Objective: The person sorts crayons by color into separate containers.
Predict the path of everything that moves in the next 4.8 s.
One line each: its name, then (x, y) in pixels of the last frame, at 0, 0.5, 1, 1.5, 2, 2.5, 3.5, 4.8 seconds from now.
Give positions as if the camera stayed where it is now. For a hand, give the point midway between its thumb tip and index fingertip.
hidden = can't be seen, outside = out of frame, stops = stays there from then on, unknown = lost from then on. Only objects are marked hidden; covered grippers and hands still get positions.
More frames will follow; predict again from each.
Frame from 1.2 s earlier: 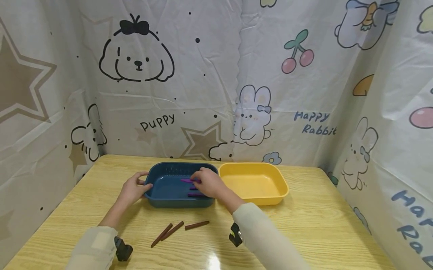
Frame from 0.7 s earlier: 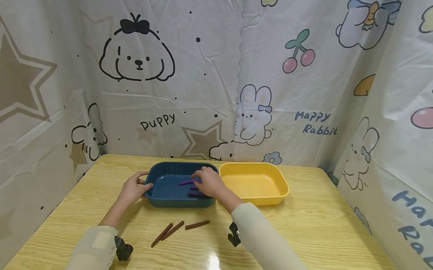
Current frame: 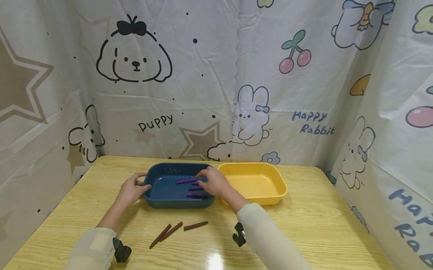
brown crayon: (160, 236) (160, 236) (160, 236) (160, 236) (160, 236) (160, 236) (160, 236) (162, 220)
left hand: (151, 179) (151, 179) (151, 178) (151, 178) (148, 179) (144, 187) (166, 231) (161, 223)
right hand: (197, 179) (205, 177) (218, 175) (247, 173) (280, 172) (281, 178) stops

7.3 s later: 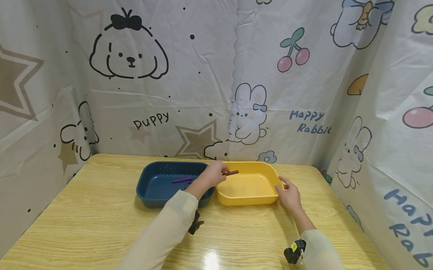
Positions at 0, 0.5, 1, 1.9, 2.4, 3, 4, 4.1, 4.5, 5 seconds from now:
brown crayon: (230, 173) (229, 191) stops
brown crayon: (167, 232) (167, 232) (167, 232) (167, 232) (167, 232) (167, 232) (169, 230) (169, 230) (169, 225) (180, 211)
left hand: (227, 174) (227, 176) (225, 177) (214, 186) (197, 194) (180, 212) (173, 229) (173, 229) (172, 225) (182, 210)

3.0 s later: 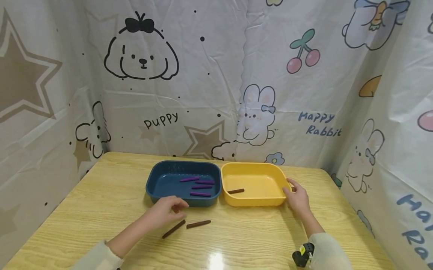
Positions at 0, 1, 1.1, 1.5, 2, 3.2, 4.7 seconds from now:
brown crayon: (174, 229) (177, 227) (176, 227) (177, 222) (188, 208) (223, 186) (237, 176)
left hand: (187, 210) (181, 226) (181, 226) (180, 223) (190, 208) (223, 187) (237, 176)

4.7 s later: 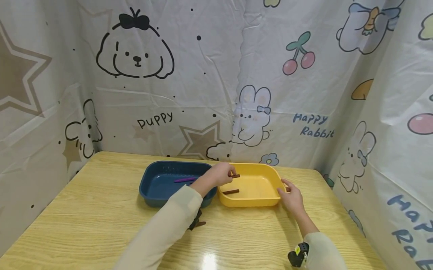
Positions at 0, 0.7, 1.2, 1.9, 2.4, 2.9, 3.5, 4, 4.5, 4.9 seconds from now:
brown crayon: (233, 176) (225, 182) (227, 188) stops
brown crayon: (200, 224) (200, 224) (200, 224) (200, 224) (200, 224) (200, 224) (200, 224) (196, 226) (205, 217) (220, 200)
left hand: (233, 177) (229, 174) (225, 173) (222, 174) (218, 179) (210, 193) (200, 215) (195, 225) (204, 217) (217, 201)

